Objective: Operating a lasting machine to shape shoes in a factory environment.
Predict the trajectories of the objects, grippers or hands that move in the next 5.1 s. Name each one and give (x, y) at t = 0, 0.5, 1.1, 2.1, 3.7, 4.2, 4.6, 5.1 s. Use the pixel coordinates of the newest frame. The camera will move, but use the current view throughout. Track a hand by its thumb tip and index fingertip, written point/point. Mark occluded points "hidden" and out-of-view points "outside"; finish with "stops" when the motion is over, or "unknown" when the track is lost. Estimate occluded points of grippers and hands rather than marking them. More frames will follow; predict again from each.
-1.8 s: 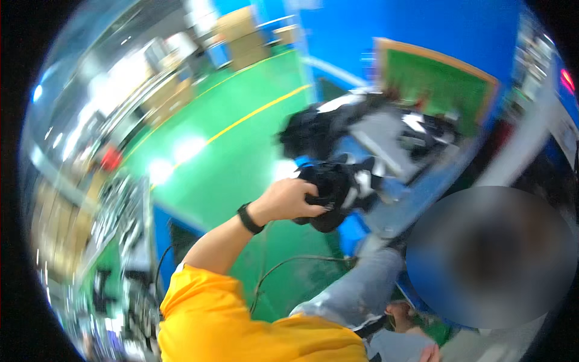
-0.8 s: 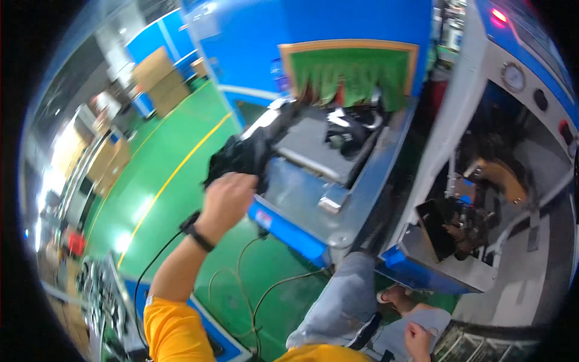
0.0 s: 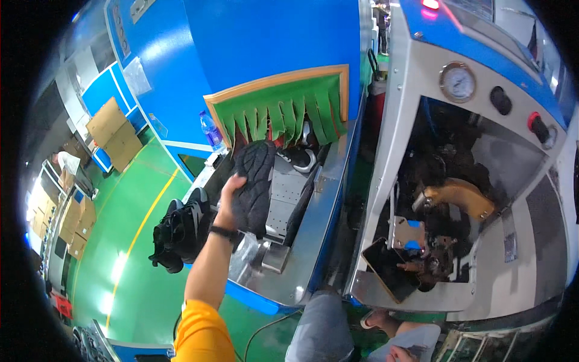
black sneaker with white logo: (252, 186) outside (418, 360) (470, 252) outside outside (275, 308) (226, 245)
green shoe last: hidden outside (409, 329) hidden outside hidden hidden hidden
left hand: (242, 179)/(260, 173) outside outside (408, 290)/(416, 299) outside/(372, 361) outside (235, 315)/(245, 295) (225, 256)/(212, 256)
right hand: (389, 358)/(392, 348) outside/(375, 357) (428, 352)/(433, 332) (468, 232)/(484, 183) outside unknown

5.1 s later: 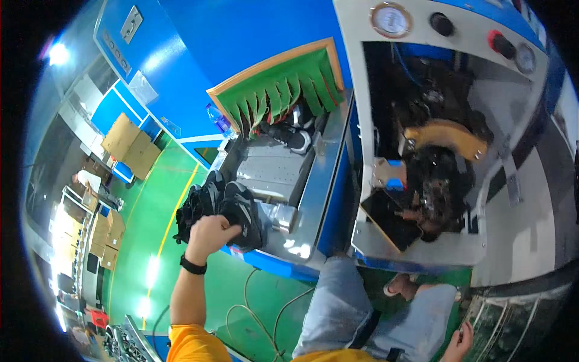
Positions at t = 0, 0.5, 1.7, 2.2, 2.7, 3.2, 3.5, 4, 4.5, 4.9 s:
black sneaker with white logo: (289, 138) (299, 141) (422, 311) (487, 238) (476, 191) (474, 192) (490, 263) (393, 328) (368, 317) (382, 315)
green shoe last: hidden hidden hidden (451, 210) (450, 202) (449, 193) (449, 188) (455, 218) outside hidden
left hand: (237, 223)/(227, 225) (283, 127)/(277, 138) (397, 327)/(389, 321) (392, 297)/(396, 305) (400, 315)/(399, 319) (414, 308)/(411, 310) (408, 319)/(422, 310) (375, 327)/(380, 324) (367, 326)/(371, 318) (379, 338)/(384, 324)
right hand: (457, 333)/(466, 323) (429, 334)/(429, 328) (402, 344)/(451, 313) (487, 252)/(512, 179) (453, 156)/(470, 121) (470, 167)/(486, 112) (462, 300)/(501, 272) (473, 228)/(457, 206) outside unknown

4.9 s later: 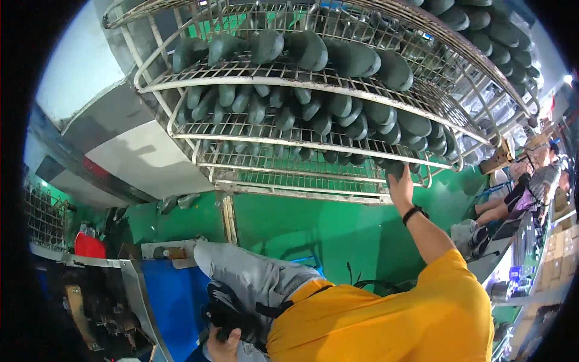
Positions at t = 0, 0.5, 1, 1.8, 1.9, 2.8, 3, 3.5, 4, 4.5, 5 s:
black sneaker with white logo: outside outside outside outside outside (495, 345) (503, 333) (503, 333) hidden hidden hidden
black sneaker with white logo: (231, 315) outside outside outside outside (505, 323) (512, 308) (512, 308) hidden hidden hidden
right hand: (391, 176)/(405, 162) (388, 161)/(388, 153) (244, 219)/(241, 211) (232, 249)/(229, 242) (229, 251)/(224, 246) (216, 316)/(210, 315) (220, 316)/(215, 312) (229, 311)/(226, 307) outside unknown

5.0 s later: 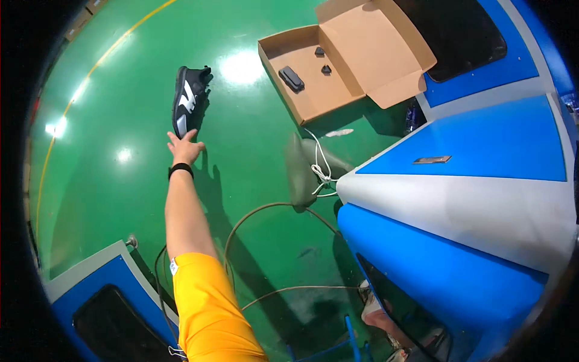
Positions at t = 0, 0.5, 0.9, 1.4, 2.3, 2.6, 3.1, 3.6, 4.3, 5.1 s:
black sneaker with white logo: (190, 98) (196, 128) (237, 228) (564, 269) hidden hidden hidden hidden hidden hidden
black sneaker with white logo: (559, 232) (559, 232) (559, 232) (559, 232) (565, 223) (566, 189) hidden outside hidden hidden
left hand: (202, 146)/(194, 130) (196, 158)/(190, 156) (91, 315)/(87, 283) unknown

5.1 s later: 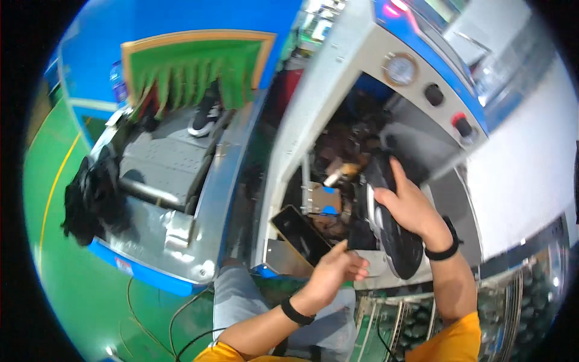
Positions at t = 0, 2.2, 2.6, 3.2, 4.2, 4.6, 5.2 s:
black sneaker with white logo: (392, 217) (307, 323) (319, 324) (148, 219) stops
black sneaker with white logo: (147, 116) (147, 116) (147, 116) (147, 116) (150, 119) (156, 113) (192, 97)
left hand: (353, 253)/(358, 249) (305, 359)/(303, 338) (316, 348)/(316, 334) (153, 256)/(139, 249) (154, 124)/(133, 106) (162, 125)/(136, 103) (150, 114)/(160, 88)
right hand: (379, 192)/(397, 159) (370, 343)/(374, 347) (374, 346)/(376, 349) (356, 294)/(358, 290) (311, 319)/(310, 313) (312, 329)/(310, 321) (306, 313)/(307, 294)

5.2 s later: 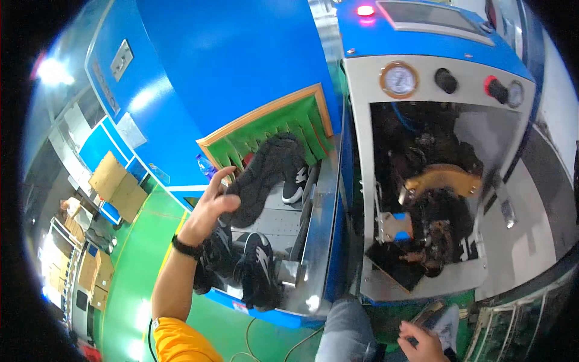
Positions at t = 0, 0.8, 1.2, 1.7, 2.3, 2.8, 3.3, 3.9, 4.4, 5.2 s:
black sneaker with white logo: (262, 179) outside outside (442, 360) (490, 252) (469, 228) (476, 247) outside (408, 359) (450, 358)
green shoe last: hidden hidden (374, 361) (425, 336) hidden hidden (447, 205) (464, 256) (466, 353) hidden
left hand: (234, 202)/(237, 178) outside outside outside (430, 316)/(427, 328) (423, 278)/(432, 289) (439, 333)/(438, 340) outside (369, 338)/(372, 337) outside
right hand: (401, 340)/(406, 322) outside (409, 355)/(402, 346) (458, 339)/(454, 324) (481, 235)/(493, 179) (456, 208)/(465, 158) (472, 250)/(504, 204) (477, 267)/(457, 256) outside/(474, 352) outside

